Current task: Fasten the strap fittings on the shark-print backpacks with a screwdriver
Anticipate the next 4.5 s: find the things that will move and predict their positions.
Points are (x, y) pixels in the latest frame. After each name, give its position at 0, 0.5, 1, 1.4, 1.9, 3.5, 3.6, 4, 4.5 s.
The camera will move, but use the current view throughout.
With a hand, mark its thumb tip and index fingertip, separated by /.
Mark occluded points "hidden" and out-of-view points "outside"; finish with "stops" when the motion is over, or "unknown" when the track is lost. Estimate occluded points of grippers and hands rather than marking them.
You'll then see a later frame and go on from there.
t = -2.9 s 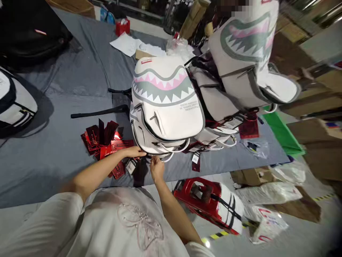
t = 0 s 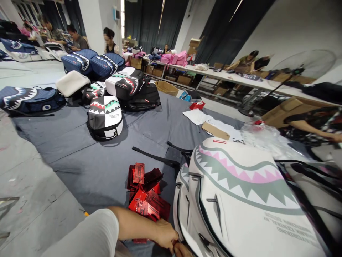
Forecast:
red hang tag: hidden hidden (159, 251) (158, 254) (156, 252) outside outside outside outside
red hang tag: hidden hidden hidden hidden hidden hidden hidden (142, 206) (146, 218)
left hand: (172, 254)/(170, 244) (171, 251)/(171, 247) (171, 244)/(171, 244) (170, 246)/(170, 245) (171, 245)/(171, 243) (177, 248)/(179, 238) (176, 244)/(177, 234) (136, 184)/(133, 178) (139, 174)/(138, 174)

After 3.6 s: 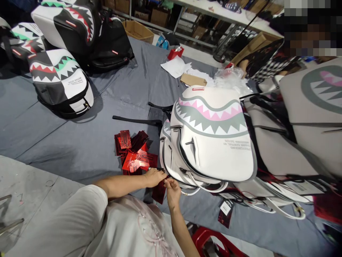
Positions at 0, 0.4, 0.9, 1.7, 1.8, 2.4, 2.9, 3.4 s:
red hang tag: (159, 193) (163, 193) (168, 194) stops
red hang tag: hidden (135, 165) (140, 172) (150, 187) (151, 185) (154, 177) (157, 180) (153, 194)
left hand: (165, 179)/(165, 173) (125, 151)/(121, 146) (126, 141)/(125, 141) (164, 169)/(166, 171) (163, 167)/(166, 168) (175, 170)/(177, 173) (168, 172)/(173, 169) (181, 176)/(183, 178)
right hand: (165, 179)/(166, 181) (142, 164)/(139, 160) unknown

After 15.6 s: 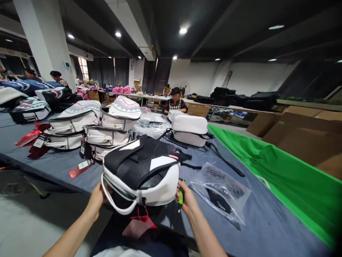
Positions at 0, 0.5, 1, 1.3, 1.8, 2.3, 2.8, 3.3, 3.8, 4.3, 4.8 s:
white shark-print backpack with black back: (142, 171) (142, 178) (137, 190) (139, 180) (143, 187) (141, 186) (139, 185) (138, 182) (138, 181) (139, 181) (139, 191)
green pen-shaped screwdriver: (175, 181) (173, 176) (146, 197) (156, 219) (159, 200) (167, 199) (183, 178) (174, 177) (171, 177) (172, 177) (169, 183)
left hand: (103, 178)/(109, 177) (146, 205)/(150, 192) (135, 253)/(141, 237) (138, 246)/(141, 242) (167, 176)/(164, 172) (162, 169)/(158, 163) (161, 181)/(159, 174) stops

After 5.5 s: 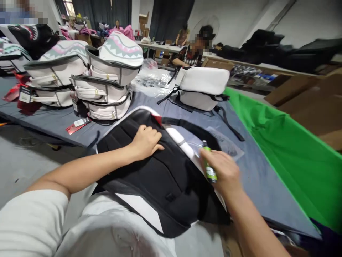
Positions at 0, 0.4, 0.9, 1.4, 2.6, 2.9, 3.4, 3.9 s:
white shark-print backpack with black back: (158, 175) (156, 165) (155, 162) (154, 162) (153, 160) (152, 159) (149, 157) (147, 156)
green pen-shaped screwdriver: (209, 163) (169, 148) (167, 158) (172, 152) (171, 145) (171, 142) (168, 141) (167, 143)
left hand: (163, 144)/(158, 137) (151, 138)/(150, 136) (158, 136)/(175, 115) (159, 136)/(177, 118) (159, 138)/(176, 117) (162, 132)/(172, 119) stops
right hand: (202, 161)/(197, 151) (166, 147)/(164, 135) (161, 157)/(159, 148) (165, 151)/(168, 139) (165, 143)/(161, 141) (165, 143)/(162, 140) (164, 142)/(159, 141) (163, 143)/(159, 140)

